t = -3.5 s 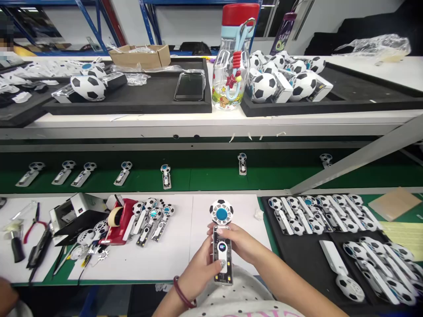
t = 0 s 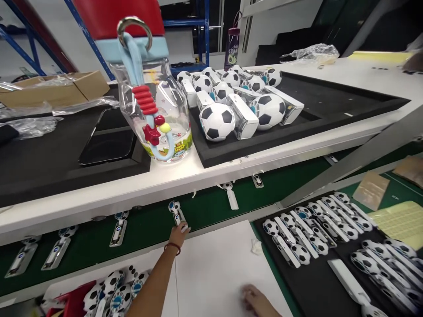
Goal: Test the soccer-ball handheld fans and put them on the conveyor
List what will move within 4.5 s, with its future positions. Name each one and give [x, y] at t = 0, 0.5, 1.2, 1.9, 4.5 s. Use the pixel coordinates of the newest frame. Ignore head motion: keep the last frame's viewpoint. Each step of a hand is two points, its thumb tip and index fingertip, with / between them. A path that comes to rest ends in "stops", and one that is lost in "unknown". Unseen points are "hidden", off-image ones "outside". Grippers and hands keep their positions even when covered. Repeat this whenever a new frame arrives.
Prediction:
soccer-ball handheld fan: [178, 216] [218, 287] outside outside [284, 300]
left hand: [189, 229]/[188, 227] outside outside outside outside
right hand: [241, 286]/[239, 285] [218, 250]/[216, 247] outside/[215, 301] outside [256, 291]/[253, 281]

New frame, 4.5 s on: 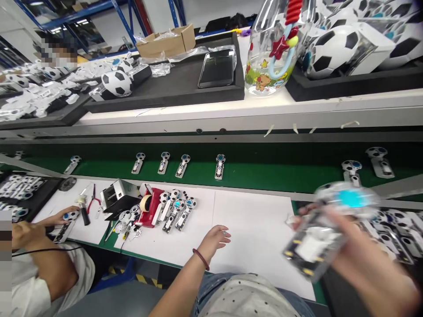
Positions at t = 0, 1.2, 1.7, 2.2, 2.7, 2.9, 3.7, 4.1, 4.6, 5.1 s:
soccer-ball handheld fan: [327, 227] [277, 159] stops
soccer-ball handheld fan: [220, 166] [233, 161] [254, 195] [256, 229] [263, 250] [266, 251] [276, 247] [283, 255] [284, 253] [278, 250]
left hand: [226, 233]/[228, 230] [236, 179]/[234, 176] [244, 221]/[250, 222] [253, 239]/[239, 214] [258, 256]/[244, 222] [260, 256]/[243, 221] [271, 260]/[255, 220] [272, 271]/[251, 217] [273, 269]/[251, 214] [267, 262]/[252, 215]
right hand: [295, 220]/[292, 217] [257, 230]/[256, 235] [260, 189]/[252, 194] [248, 205]/[248, 198] [252, 221]/[246, 214] [254, 221]/[247, 215] [260, 214]/[251, 205] [263, 215]/[252, 202] stops

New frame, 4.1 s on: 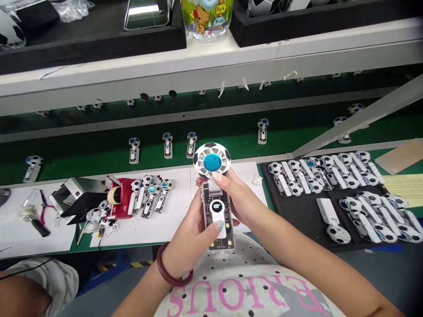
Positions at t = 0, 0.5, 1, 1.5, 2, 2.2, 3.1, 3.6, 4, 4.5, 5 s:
soccer-ball handheld fan: [216, 199] [217, 198] [217, 198] [217, 199] [217, 199] [216, 199] [202, 211] [200, 205] [197, 198] [191, 181] hidden
soccer-ball handheld fan: [191, 145] [191, 145] [191, 145] [191, 145] [191, 145] [191, 145] [191, 145] [194, 121] [197, 88] outside [237, 176]
soccer-ball handheld fan: [168, 145] [168, 145] [168, 145] [168, 145] [168, 145] [168, 145] [168, 145] [172, 125] [177, 103] [186, 62] [212, 177]
left hand: [224, 219]/[209, 181] [224, 217]/[207, 177] [219, 213]/[209, 179] [221, 212]/[211, 179] [220, 213]/[214, 181] [219, 214]/[212, 181] [200, 212]/[197, 214] unknown
right hand: [212, 173]/[206, 166] [211, 175]/[206, 165] [212, 176]/[209, 167] [212, 177]/[209, 167] [212, 177]/[208, 167] [212, 177]/[207, 169] [225, 168]/[225, 169] unknown

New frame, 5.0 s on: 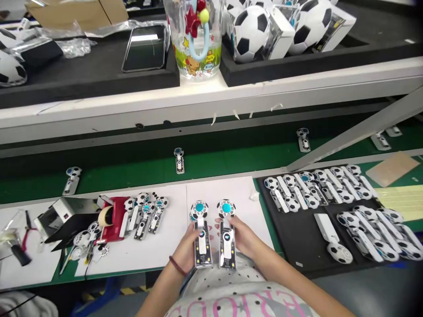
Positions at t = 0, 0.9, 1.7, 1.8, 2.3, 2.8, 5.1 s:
soccer-ball handheld fan: [227, 234] [237, 254] [239, 252] [240, 253] [237, 253] [235, 253] [271, 197]
soccer-ball handheld fan: [202, 234] [207, 269] [209, 267] [209, 264] [205, 262] [204, 263] [145, 215]
left hand: [204, 228]/[203, 224] [214, 264]/[207, 228] [210, 264]/[202, 224] [210, 262]/[203, 224] [207, 264]/[200, 223] [209, 270]/[201, 224] [144, 209]/[150, 205]
right hand: [228, 216]/[223, 215] [236, 262]/[226, 226] [235, 263]/[229, 221] [236, 262]/[229, 222] [234, 264]/[226, 224] [232, 269]/[227, 222] [265, 187]/[259, 187]

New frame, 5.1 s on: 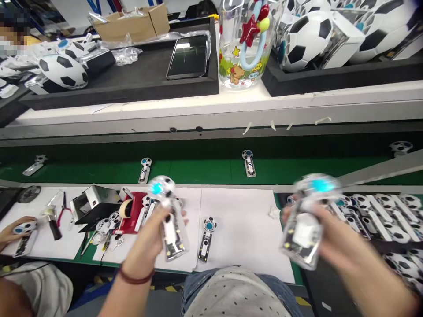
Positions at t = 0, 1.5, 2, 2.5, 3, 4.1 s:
soccer-ball handheld fan: [308, 220] hidden [251, 163] stops
soccer-ball handheld fan: [169, 217] hidden [208, 163] stops
soccer-ball handheld fan: [249, 163] hidden [265, 165] [254, 214] [242, 259] [246, 284]
soccer-ball handheld fan: [145, 170] hidden [180, 167] [200, 225] [212, 257] [206, 264]

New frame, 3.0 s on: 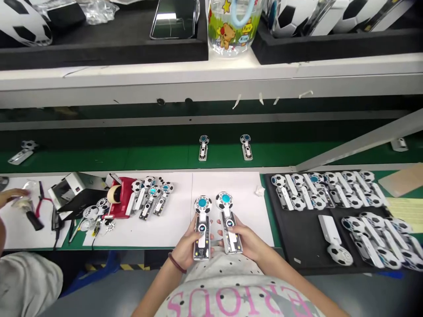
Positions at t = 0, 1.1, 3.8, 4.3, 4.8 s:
soccer-ball handheld fan: [198, 205] [198, 205] [198, 205] [198, 210] [198, 215]
soccer-ball handheld fan: [229, 222] [230, 226] [232, 195] [229, 172] [226, 152]
soccer-ball handheld fan: [202, 227] [197, 227] [181, 196] [173, 158] [180, 154]
left hand: [205, 232]/[200, 213] [202, 236]/[188, 207] [185, 189]/[186, 191] [170, 135]/[169, 135] [178, 176]/[178, 167]
right hand: [228, 230]/[224, 213] [228, 240]/[227, 208] [225, 188]/[225, 190] unknown

